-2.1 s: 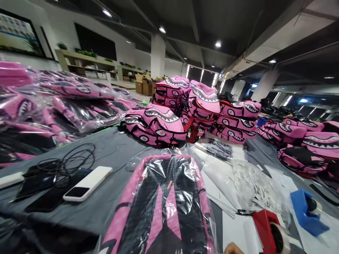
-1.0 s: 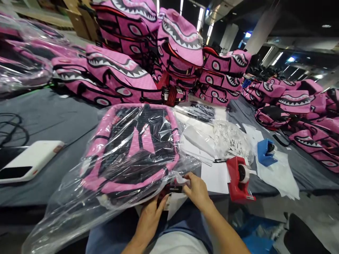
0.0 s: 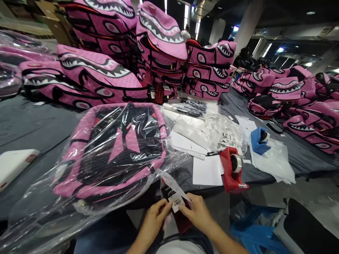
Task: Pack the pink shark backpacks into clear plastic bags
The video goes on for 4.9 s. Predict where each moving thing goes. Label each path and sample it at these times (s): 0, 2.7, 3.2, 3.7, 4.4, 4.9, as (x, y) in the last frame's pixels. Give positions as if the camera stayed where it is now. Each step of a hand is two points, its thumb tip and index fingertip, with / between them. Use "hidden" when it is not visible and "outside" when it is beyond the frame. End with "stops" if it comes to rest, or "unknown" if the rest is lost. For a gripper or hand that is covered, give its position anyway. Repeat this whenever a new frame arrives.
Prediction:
clear plastic bag: (101, 169) (126, 178) (118, 181) (131, 182) (126, 186) (119, 175)
right hand: (179, 207)/(183, 208) (204, 184)/(208, 186) (209, 194)/(211, 195) (197, 175)/(202, 182) (197, 170)/(201, 171) (198, 177)/(203, 175)

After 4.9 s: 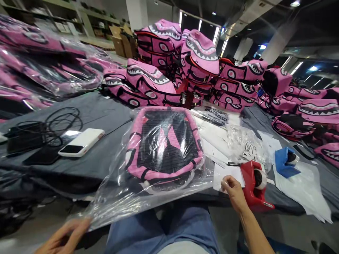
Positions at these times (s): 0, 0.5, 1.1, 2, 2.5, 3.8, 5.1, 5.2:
pink shark backpack: (166, 145) (166, 145) (165, 143) (165, 140) (162, 138) (164, 138) (166, 140) (166, 140)
clear plastic bag: (162, 162) (160, 156) (162, 153) (162, 146) (159, 145) (160, 147) (165, 149) (165, 149)
right hand: (221, 182)/(224, 182) (217, 165)/(214, 167) (219, 164)/(214, 166) (256, 179)/(255, 182) (266, 196)/(264, 200) (183, 164)/(185, 154) (273, 200)/(271, 205) (269, 198)/(268, 202)

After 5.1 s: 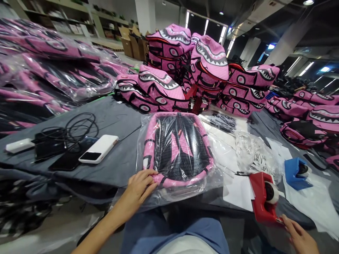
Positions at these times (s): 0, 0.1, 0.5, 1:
right hand: (285, 216)/(282, 220) (281, 213)/(278, 217) (291, 235)/(291, 240) (178, 202)/(186, 204)

